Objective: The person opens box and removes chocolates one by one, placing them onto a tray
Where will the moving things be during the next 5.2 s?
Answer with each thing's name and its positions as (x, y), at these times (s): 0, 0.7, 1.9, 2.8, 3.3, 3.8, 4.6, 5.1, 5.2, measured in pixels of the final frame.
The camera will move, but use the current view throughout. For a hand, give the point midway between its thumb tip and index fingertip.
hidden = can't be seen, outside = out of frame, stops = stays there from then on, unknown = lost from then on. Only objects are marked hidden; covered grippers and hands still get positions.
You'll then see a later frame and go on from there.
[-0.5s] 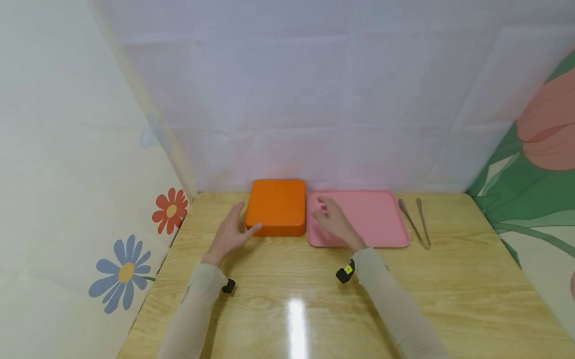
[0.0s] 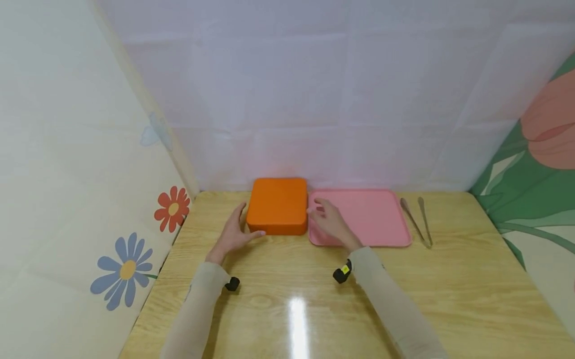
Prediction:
left hand: (245, 217) (246, 218) (247, 216) (248, 216) (243, 212) (243, 206) (238, 203) stops
right hand: (302, 204) (298, 206) (292, 207) stops

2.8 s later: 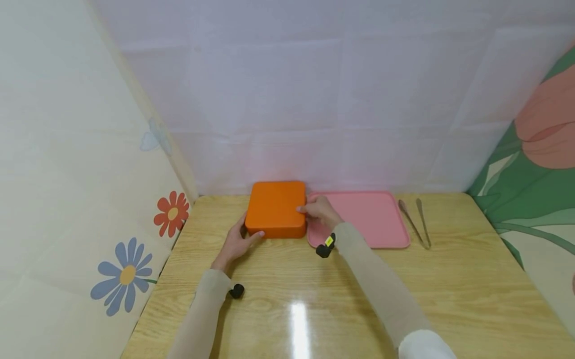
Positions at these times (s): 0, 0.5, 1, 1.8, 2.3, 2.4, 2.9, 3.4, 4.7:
orange box lid: (277, 204) (277, 205) (276, 204) (274, 204) (273, 204) (273, 205) (272, 208) (272, 212) (273, 222)
left hand: (247, 219) (242, 216) (242, 209) (237, 207) (234, 207) (234, 208) (234, 210) (234, 211) (233, 218)

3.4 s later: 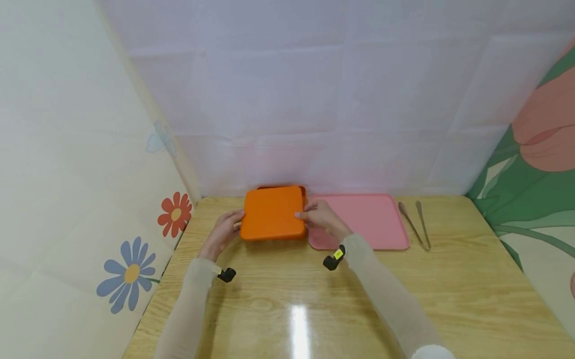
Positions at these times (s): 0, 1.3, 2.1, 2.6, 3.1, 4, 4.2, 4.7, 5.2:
orange box lid: (273, 212) (274, 222) (275, 228) (272, 233) (270, 238) (271, 247) (271, 249) (273, 254) (273, 257)
left hand: (236, 212) (235, 219) (236, 224) (233, 227) (232, 230) (232, 238) (232, 240) (232, 245) (233, 249)
right hand: (290, 215) (292, 221) (293, 226) (292, 233) (291, 238) (292, 246) (292, 248) (293, 252) (293, 256)

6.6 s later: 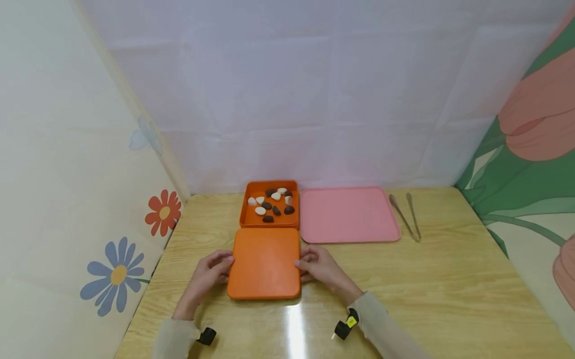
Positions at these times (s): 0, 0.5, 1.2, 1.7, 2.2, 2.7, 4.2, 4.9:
left hand: (224, 256) (226, 257) (227, 259) (227, 259) (228, 260) (228, 259) (241, 236) (246, 232)
right hand: (286, 261) (287, 261) (285, 260) (283, 263) (284, 265) (285, 264) (300, 243) (313, 235)

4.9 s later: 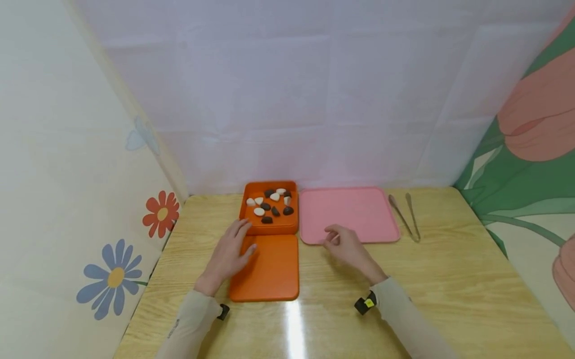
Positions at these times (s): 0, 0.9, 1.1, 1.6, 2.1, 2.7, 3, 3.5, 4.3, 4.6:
right hand: (312, 236) (335, 223) (341, 221) (355, 216) (364, 214) (374, 215) (379, 215) (389, 212) (398, 211) (399, 213)

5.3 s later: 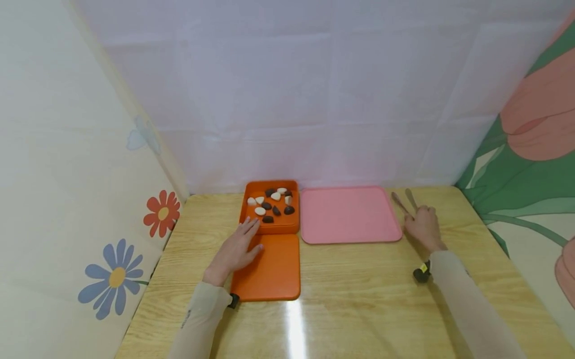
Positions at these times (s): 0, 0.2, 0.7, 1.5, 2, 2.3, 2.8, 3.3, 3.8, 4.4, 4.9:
metal tongs: (406, 205) (406, 205) (406, 201) (388, 195) (375, 192) (366, 190) (349, 190) (338, 193) (329, 193) (321, 196) (312, 199)
right hand: (403, 216) (402, 214) (402, 211) (381, 199) (369, 196) (358, 194) (340, 194) (329, 195) (320, 195) (311, 198) (301, 202)

